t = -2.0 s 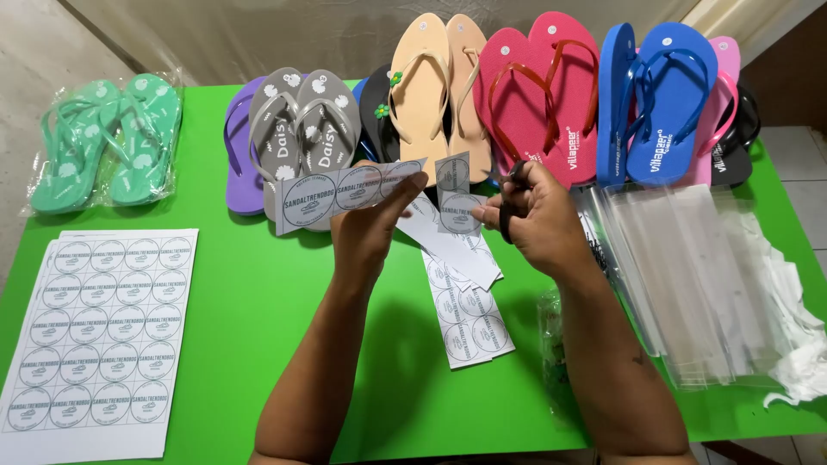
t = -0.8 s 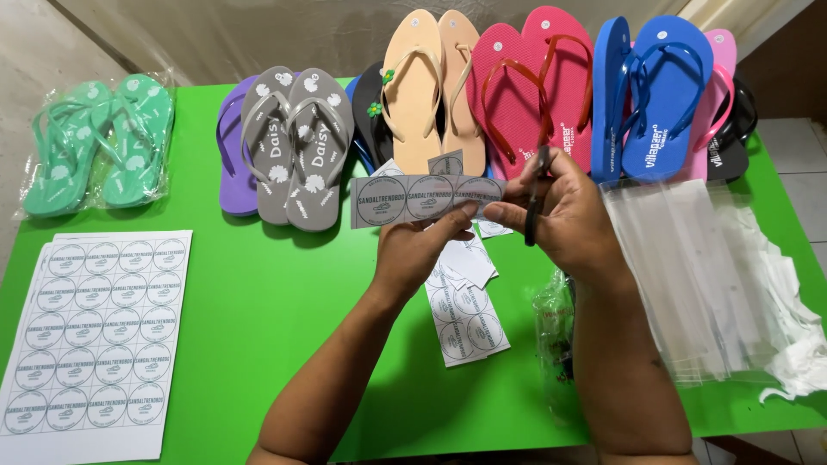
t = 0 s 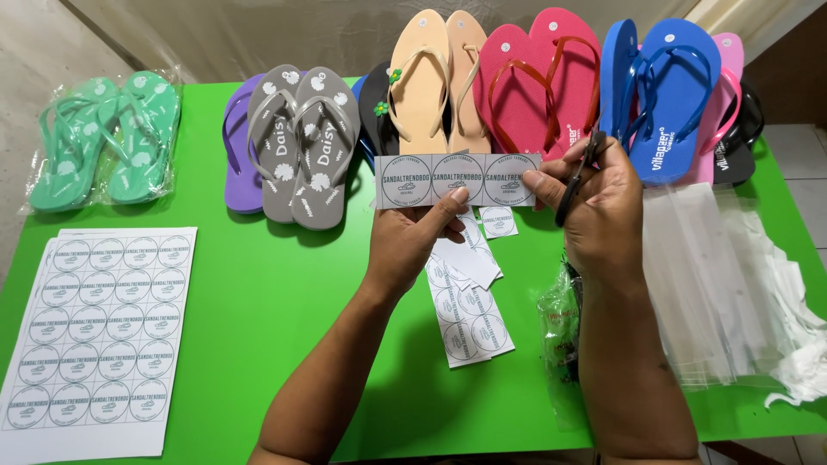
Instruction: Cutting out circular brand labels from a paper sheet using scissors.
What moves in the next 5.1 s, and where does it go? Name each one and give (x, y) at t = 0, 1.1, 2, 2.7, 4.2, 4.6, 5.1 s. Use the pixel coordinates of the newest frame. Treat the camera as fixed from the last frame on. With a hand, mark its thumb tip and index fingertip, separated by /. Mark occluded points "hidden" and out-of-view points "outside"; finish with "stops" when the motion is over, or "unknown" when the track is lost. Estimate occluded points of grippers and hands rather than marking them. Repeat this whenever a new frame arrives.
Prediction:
black-handled scissors: (579, 174) (569, 174) (538, 194) (475, 246) (477, 238) stops
paper strip of round brand labels: (457, 181) (442, 170) (415, 161) (424, 165) (437, 171) stops
left hand: (466, 192)/(461, 197) (455, 182)/(452, 186) (434, 175)/(432, 176) (445, 179)/(437, 163) (458, 184)/(454, 181) stops
right hand: (529, 172)/(570, 157) (521, 175)/(559, 155) (494, 200)/(502, 186) (447, 249)/(474, 271) (442, 239)/(461, 266) stops

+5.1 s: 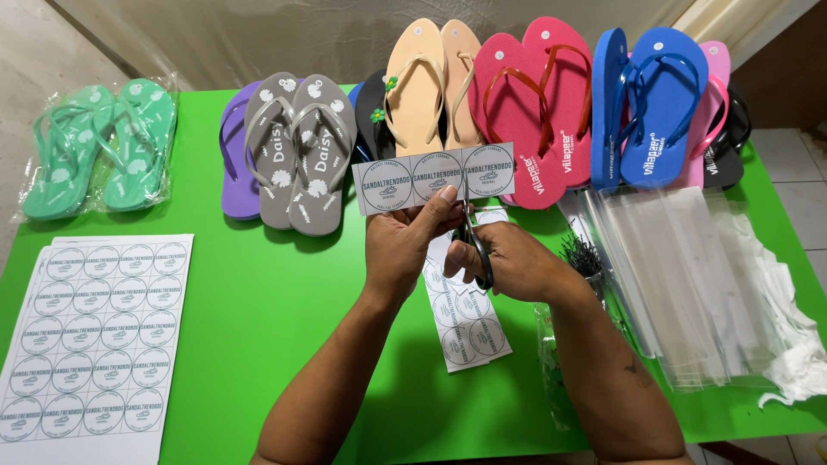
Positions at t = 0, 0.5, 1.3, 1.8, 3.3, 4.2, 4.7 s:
left hand: (456, 190)/(452, 188) (455, 190)/(454, 190) (454, 185)/(452, 189) (455, 183)/(454, 187) (443, 177)/(444, 180) (452, 188)/(443, 186) (452, 187)/(443, 185)

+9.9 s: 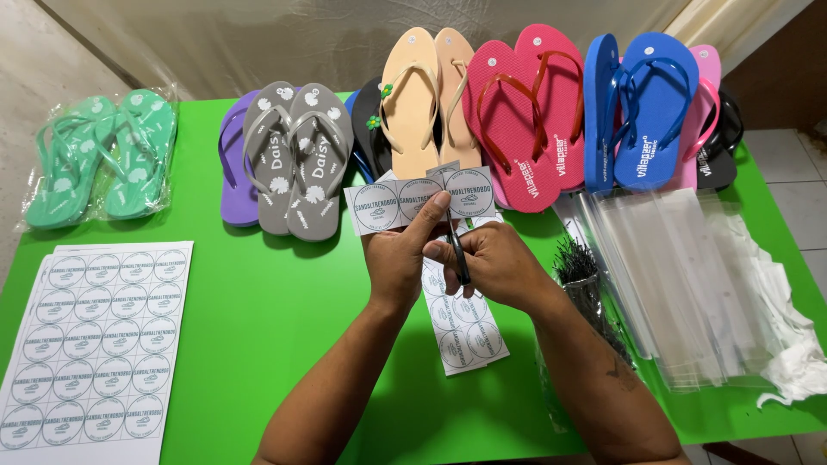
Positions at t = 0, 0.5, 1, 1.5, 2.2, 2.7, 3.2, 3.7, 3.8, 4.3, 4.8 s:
black-handled scissors: (456, 243) (482, 243) (558, 191) (550, 193) (521, 198) (519, 197) (528, 200) (525, 193) (527, 193) (536, 193) (560, 187)
paper strip of round brand labels: (420, 200) (369, 186) (433, 208) (413, 209) (386, 202) (385, 202) (409, 197) (443, 189) (444, 189) (452, 195) (467, 187)
single square brand label: hidden hidden hidden (486, 208) (483, 230) stops
left hand: (449, 198)/(435, 191) (398, 181)/(374, 166) (469, 205)/(452, 196) (464, 202)/(451, 190) (440, 194)/(427, 185) (438, 193)/(425, 184) (438, 194)/(429, 184) (445, 189)/(437, 191) (442, 191)/(435, 194) (449, 196)/(442, 199) (462, 202)/(457, 201)
right hand: (422, 248)/(448, 288) (446, 241)/(465, 257) (506, 193)/(553, 176) (498, 198)/(545, 180) (524, 220)/(530, 195) (523, 219)/(530, 200) (489, 193)/(505, 183) (482, 206)/(516, 184) (483, 205)/(518, 183) (490, 204)/(529, 178) (513, 188)/(552, 168)

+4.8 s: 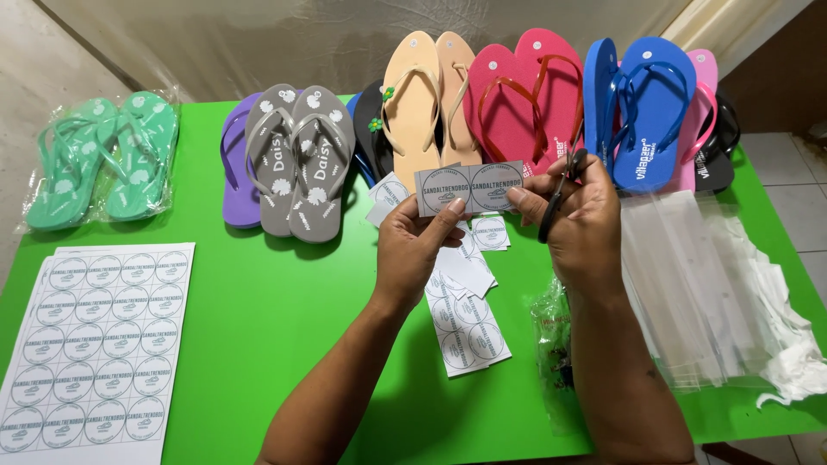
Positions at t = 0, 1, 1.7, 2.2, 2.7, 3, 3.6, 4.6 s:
black-handled scissors: (561, 189) (472, 259) (475, 253) (475, 251) (475, 250) (474, 249) (471, 247) (468, 245)
paper strip of round brand labels: (469, 189) (434, 174) (459, 188) (461, 188) (460, 188) (459, 187) (453, 185) (448, 183)
left hand: (464, 203)/(458, 203) (425, 183)/(420, 186) (451, 195)/(444, 198) (451, 195)/(447, 198) (451, 195)/(447, 197) (451, 195)/(445, 197) (445, 192)/(440, 194) (442, 189)/(436, 193)
right hand: (515, 190)/(553, 169) (437, 271)/(459, 277) (443, 260)/(467, 276) (445, 256)/(471, 280) (442, 255)/(468, 284) (440, 252)/(468, 284) (438, 252)/(465, 290) (436, 254)/(452, 290)

